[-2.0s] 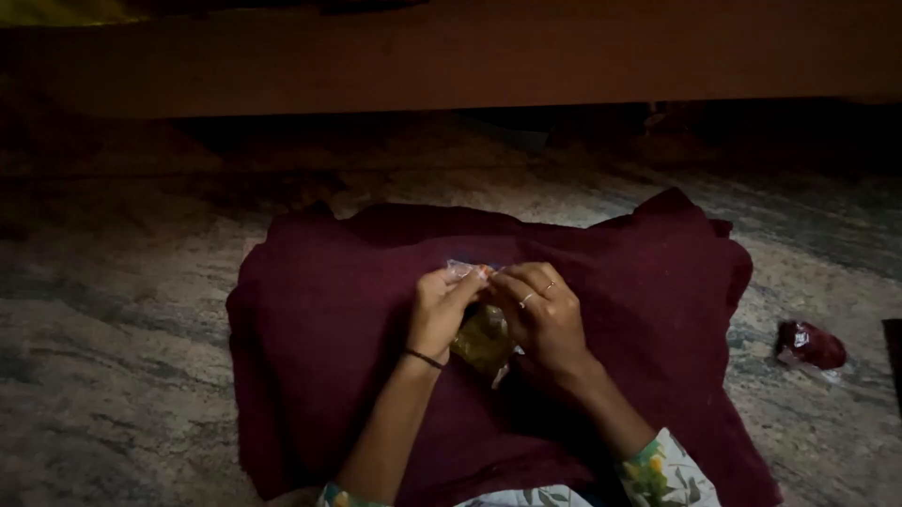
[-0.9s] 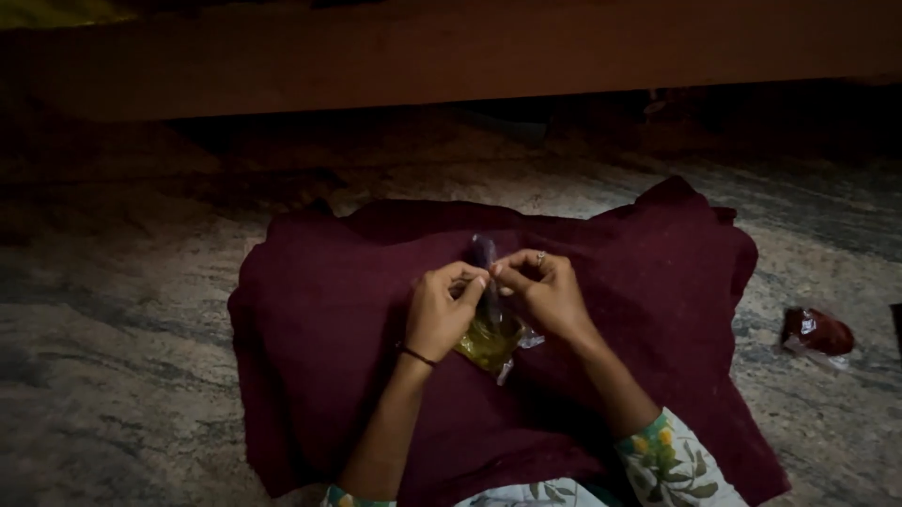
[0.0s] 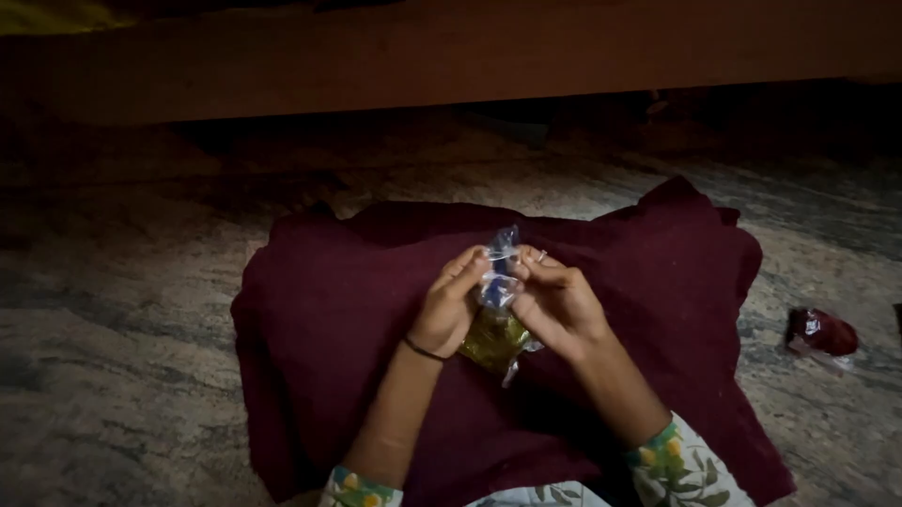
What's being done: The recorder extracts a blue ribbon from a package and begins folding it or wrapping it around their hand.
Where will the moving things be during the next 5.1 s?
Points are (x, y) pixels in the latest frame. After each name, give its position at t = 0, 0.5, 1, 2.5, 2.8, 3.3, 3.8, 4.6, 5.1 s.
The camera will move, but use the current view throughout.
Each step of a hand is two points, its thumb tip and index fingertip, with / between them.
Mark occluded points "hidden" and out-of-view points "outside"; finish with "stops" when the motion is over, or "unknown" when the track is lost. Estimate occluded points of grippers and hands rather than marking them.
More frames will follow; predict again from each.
blue silky ribbon: (498, 282) (502, 293) (529, 292) (482, 279) (473, 285) (472, 276) (469, 287) (564, 232) (643, 229)
clear plastic wrapper: (499, 270) (503, 290) (526, 292) (484, 270) (465, 274) (463, 263) (465, 266) (525, 247) hidden
left hand: (482, 254)/(505, 261) (463, 273)/(472, 289) (461, 269)/(459, 307) (463, 269)/(448, 276) (419, 246)/(403, 228) (443, 255)/(436, 238) (456, 271)/(435, 240) (507, 251)/(510, 232) (470, 177)/(475, 173)
right hand: (529, 260)/(527, 264) (542, 272)/(545, 288) (580, 271)/(585, 294) (490, 305)/(475, 290) (515, 342)/(505, 331) (476, 294)/(483, 264) (469, 308)/(466, 279) (573, 239)/(576, 207) (659, 242)/(667, 242)

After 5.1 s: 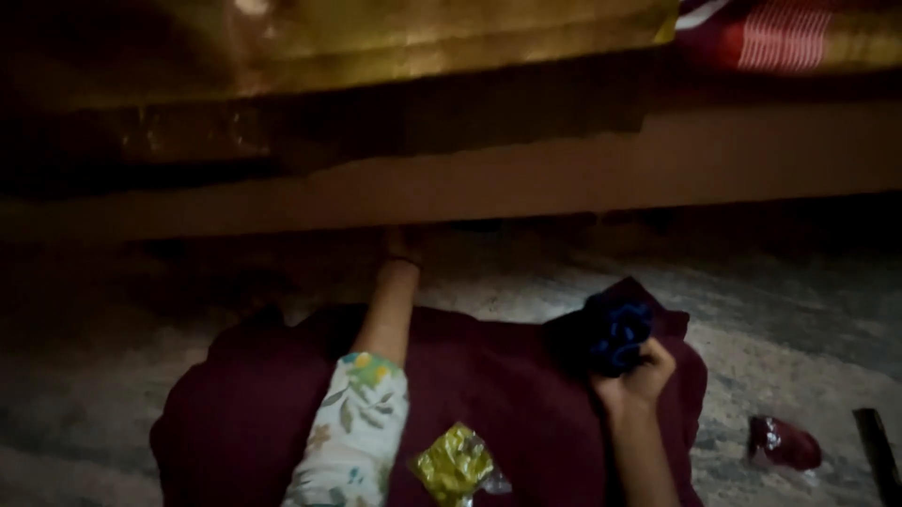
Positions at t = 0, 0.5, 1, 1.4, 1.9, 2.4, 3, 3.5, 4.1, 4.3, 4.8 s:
blue silky ribbon: (617, 335) (602, 342) (604, 352) (596, 348) (609, 348) (629, 359) (609, 378) (551, 397) (488, 435) (480, 407) (440, 392)
dark plastic tub: hidden hidden hidden hidden hidden (480, 266) (342, 429) stops
left hand: (437, 261)/(443, 256) (503, 261)/(510, 264) (550, 267)/(548, 271) (532, 268)/(529, 272) (496, 277)/(491, 280) (488, 284)/(479, 286) (490, 331)/(498, 301) (529, 458)/(544, 418) (482, 428)/(483, 409) (478, 406)/(480, 381) (427, 396)/(429, 376)
right hand: (634, 349)/(643, 351) (625, 349)/(630, 354) (624, 363)/(623, 359) (616, 356)/(608, 338) (629, 355)/(625, 341) (649, 365)/(646, 356) (648, 387)/(612, 343) (596, 424)/(552, 347) (552, 395)/(551, 371) (494, 446)/(490, 404) (456, 440)/(450, 413)

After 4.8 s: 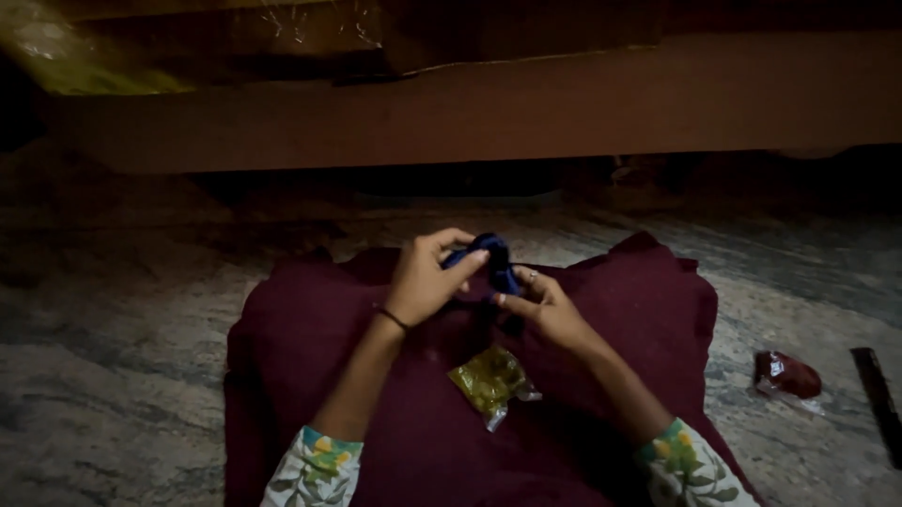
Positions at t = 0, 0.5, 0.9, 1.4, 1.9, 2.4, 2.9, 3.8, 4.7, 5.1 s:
blue silky ribbon: (488, 261) (456, 291) (496, 320) (512, 343) (520, 310) (453, 265) (498, 303) (485, 284) (501, 273) (499, 283)
left hand: (480, 255)/(480, 245) (447, 280)/(453, 278) (480, 293)/(486, 250) (477, 312)/(479, 300) (500, 290)/(502, 286) (408, 242)/(401, 223) (492, 303)/(486, 283) (485, 272)/(484, 271) (446, 250)/(455, 226) (498, 274)/(493, 223)
right hand: (500, 300)/(494, 284) (558, 302)/(551, 295) (493, 301)/(487, 280) (501, 302)/(491, 290) (540, 279)/(542, 276) (509, 333)/(501, 319) (503, 319)/(497, 297) (507, 296)/(505, 252) (549, 293)/(544, 269) (523, 301)/(526, 283)

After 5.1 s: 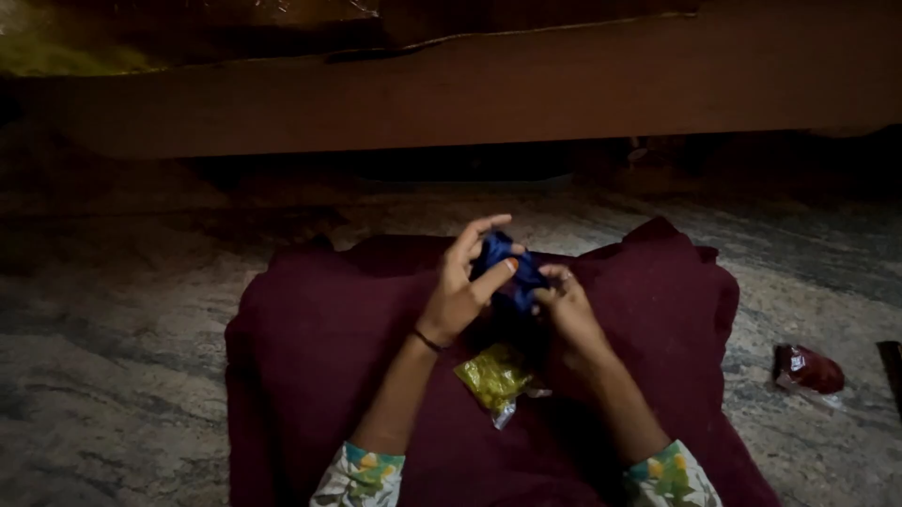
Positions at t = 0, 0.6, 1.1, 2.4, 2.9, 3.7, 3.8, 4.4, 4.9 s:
blue silky ribbon: (510, 275) (479, 262) (479, 280) (486, 263) (474, 195) (471, 296) (519, 287) (576, 345) (571, 363)
dark comb: (892, 373) (892, 373) (892, 373) (892, 373) (892, 373) (892, 373) (892, 373) (892, 373) outside
left hand: (510, 266)/(505, 212) (491, 260)/(502, 230) (463, 257)/(452, 236) (457, 259)/(471, 248) (468, 155)/(466, 158) (387, 260)/(360, 216) (512, 329)/(521, 233) (508, 328)/(517, 315) (496, 345)/(508, 332)
right hand: (534, 293)/(538, 274) (489, 291)/(498, 231) (502, 280)/(495, 258) (525, 267)/(525, 264) (477, 311)/(482, 254) (574, 293)/(577, 316) (579, 300)/(576, 321) (807, 367)/(806, 363) outside

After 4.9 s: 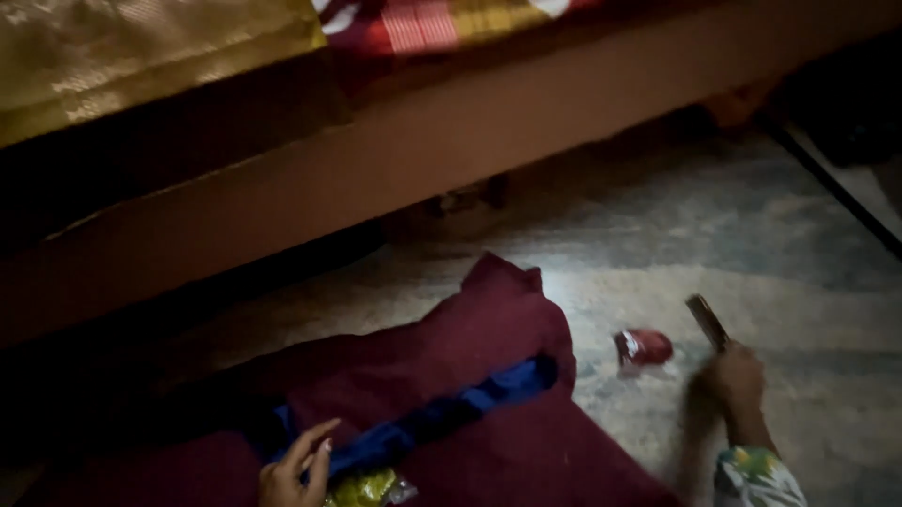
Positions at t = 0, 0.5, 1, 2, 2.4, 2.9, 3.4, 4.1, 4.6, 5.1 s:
blue silky ribbon: (409, 428) (378, 444) (341, 413) (391, 418) (393, 418) (402, 420) (391, 418) (389, 420) (391, 417) (386, 411)
dark comb: (712, 328) (629, 295) (468, 362) (521, 306) (453, 373) (454, 312) (440, 310) (489, 288) (514, 282) (483, 291)
left hand: (322, 441)/(333, 421) (318, 454)/(325, 431) (291, 415)/(297, 396) (363, 425)/(367, 412) (360, 430)/(361, 423) (349, 448)/(358, 443) (344, 471)/(345, 451) (335, 474)/(333, 466) (338, 476)/(332, 467) (336, 465)/(330, 462)
right hand: (717, 357)/(725, 358) (620, 341)/(636, 317) (492, 387)/(489, 364) (530, 327)/(538, 329) (497, 391)/(472, 364) (484, 340)/(483, 324) (477, 329)/(475, 317) (506, 308)/(511, 308) (531, 300)/(532, 302) (495, 310)/(502, 301)

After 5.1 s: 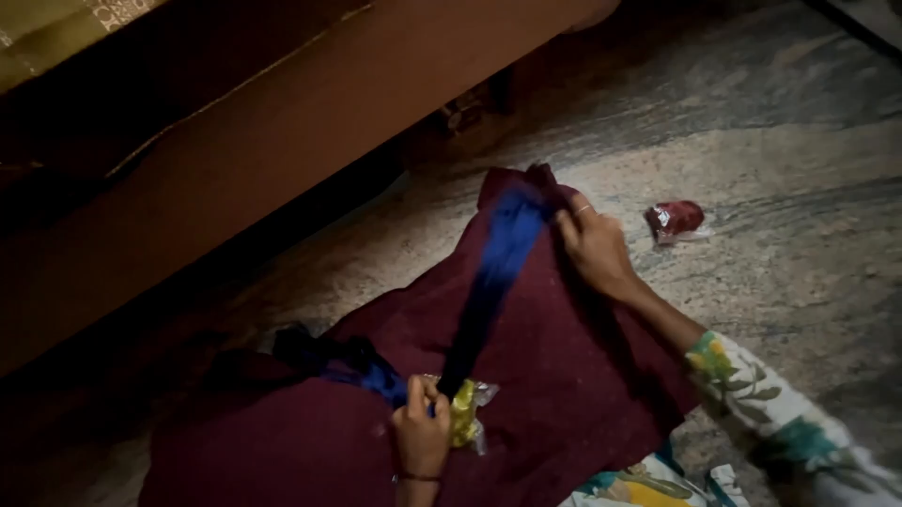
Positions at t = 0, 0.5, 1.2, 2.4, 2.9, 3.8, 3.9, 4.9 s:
blue silky ribbon: (469, 338) (476, 339) (478, 330) (470, 343) (462, 361) (417, 343) (449, 335) (504, 313)
dark comb: (552, 194) (576, 204) (533, 195) (571, 234) hidden hidden hidden hidden
left hand: (436, 395)/(430, 393) (442, 395)/(437, 391) (447, 395)/(443, 388) (436, 402)/(429, 392) (426, 342)/(412, 329) (170, 300)/(204, 302) (230, 320)/(255, 322) (384, 358)/(402, 361)
right hand: (561, 216)/(564, 207) (595, 223)/(593, 228) (555, 221)/(554, 204) (585, 237)/(588, 248) (510, 370)/(479, 339) (563, 318)/(541, 304) (587, 296)/(571, 285) (617, 326)/(616, 288)

